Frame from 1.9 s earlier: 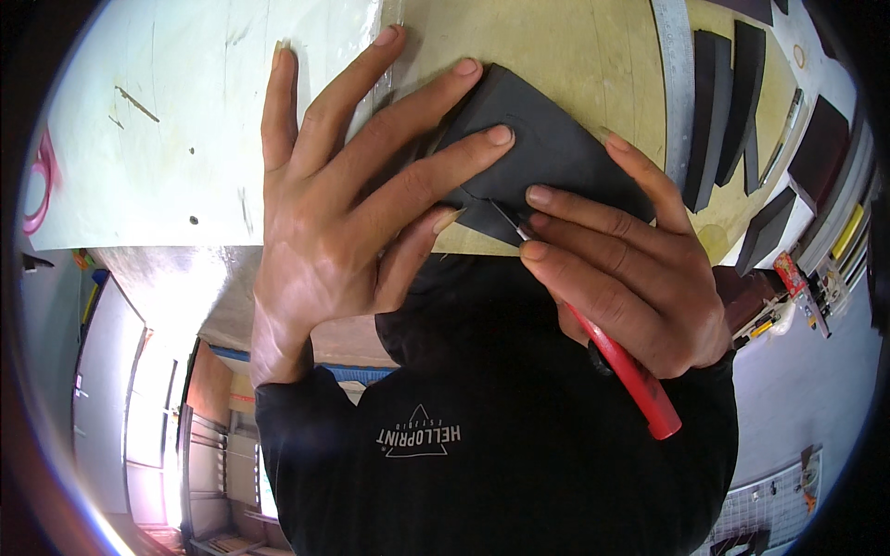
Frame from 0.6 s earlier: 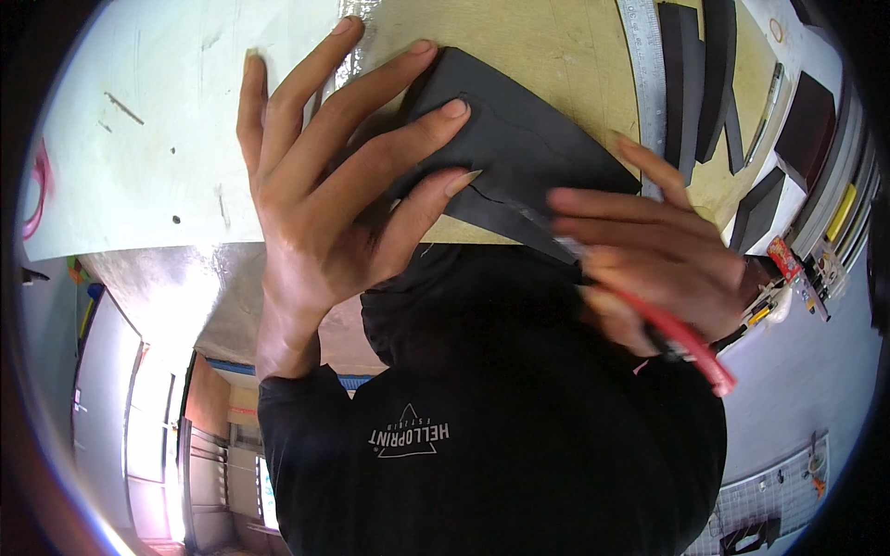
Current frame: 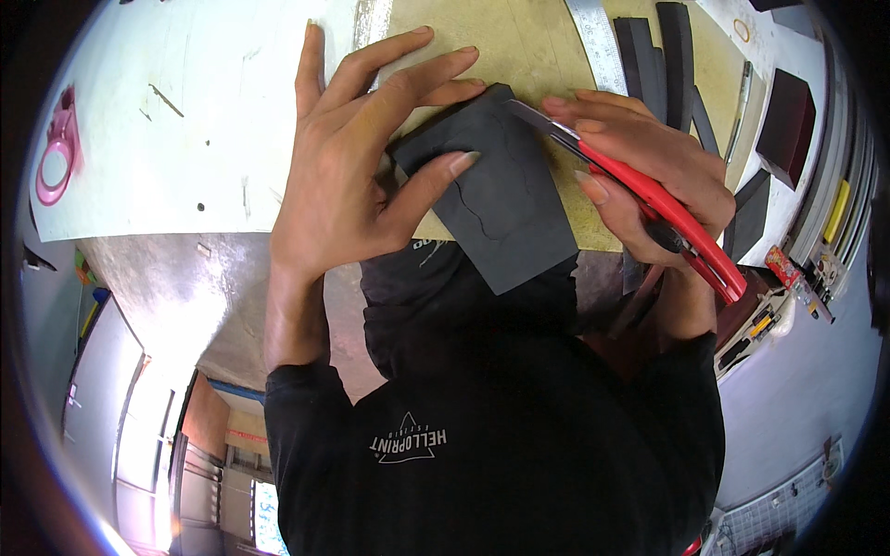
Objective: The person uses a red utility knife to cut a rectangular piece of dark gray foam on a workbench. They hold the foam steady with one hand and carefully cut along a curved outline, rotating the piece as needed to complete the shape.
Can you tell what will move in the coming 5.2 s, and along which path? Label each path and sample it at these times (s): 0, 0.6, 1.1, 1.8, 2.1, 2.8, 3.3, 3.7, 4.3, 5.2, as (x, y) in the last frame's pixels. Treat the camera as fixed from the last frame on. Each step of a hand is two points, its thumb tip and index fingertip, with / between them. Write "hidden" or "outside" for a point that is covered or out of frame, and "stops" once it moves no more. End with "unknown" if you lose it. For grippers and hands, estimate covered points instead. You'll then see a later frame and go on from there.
red utility knife: (642, 195) (630, 202) (609, 236) (606, 240) (598, 253) (581, 269) (599, 265) (609, 259) (610, 269) (595, 293)
left hand: (459, 159)/(470, 71) (460, 156)/(488, 99) (485, 231)/(449, 135) (508, 268)/(476, 140) (509, 264)/(476, 141) stops
right hand: (572, 179)/(568, 129) (559, 184)/(555, 142) (554, 178)/(537, 147) (551, 182)/(533, 150) (549, 186)/(533, 155) (536, 205)/(535, 166) (546, 205)/(535, 173) (558, 205)/(541, 176) (558, 212)/(546, 192) (557, 233)/(554, 208)

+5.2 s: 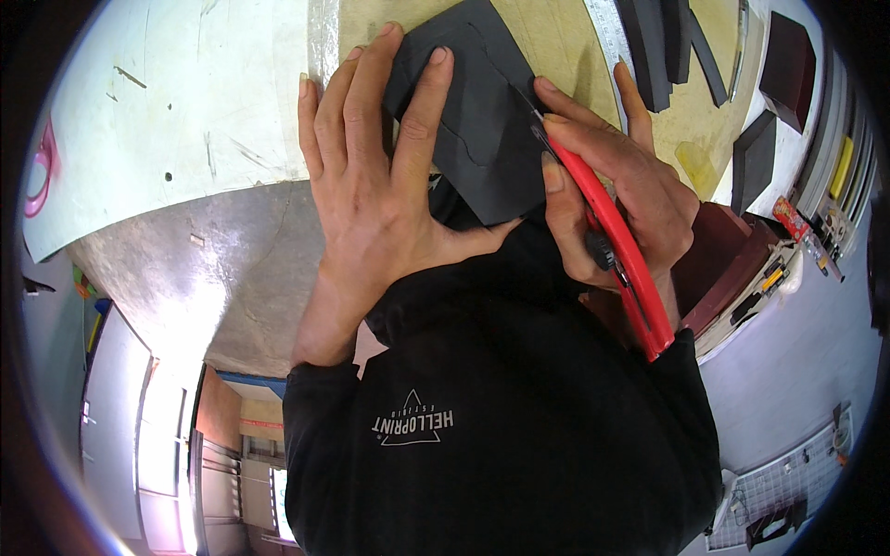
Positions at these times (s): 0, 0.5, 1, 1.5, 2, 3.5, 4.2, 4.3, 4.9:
dark gray foam piece: (473, 107) (473, 107) (473, 107) (473, 107) (470, 111) (468, 147) (467, 147) (467, 150) (485, 129)
red utility knife: (606, 222) (617, 223) (620, 229) (617, 242) (604, 253) (589, 280) (604, 280) (603, 282) (634, 197)
right hand: (556, 155)/(549, 125) (557, 160)/(548, 141) (564, 169)/(555, 152) (565, 180)/(558, 159) (563, 187)/(565, 161) (544, 219)/(556, 173) (545, 226)/(562, 170) (552, 217)/(568, 168) (567, 154)/(578, 115)

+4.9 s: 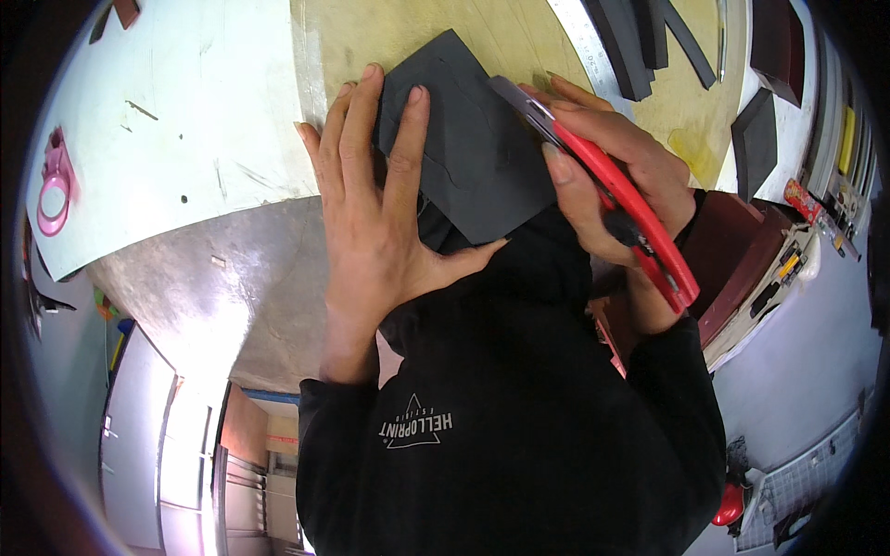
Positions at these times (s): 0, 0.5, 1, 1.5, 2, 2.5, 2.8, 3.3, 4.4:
red utility knife: (615, 186) (599, 158) (597, 157) (599, 171) (595, 173) (596, 184) (588, 200) (602, 191) (621, 197)
right hand: (544, 151)/(548, 111) (516, 131)/(508, 85) (512, 119)/(492, 84) (514, 113)/(473, 74) (512, 108)/(474, 70) (509, 115)/(482, 81) (509, 135)/(490, 93) (519, 131)/(487, 92) (533, 154)/(496, 108)

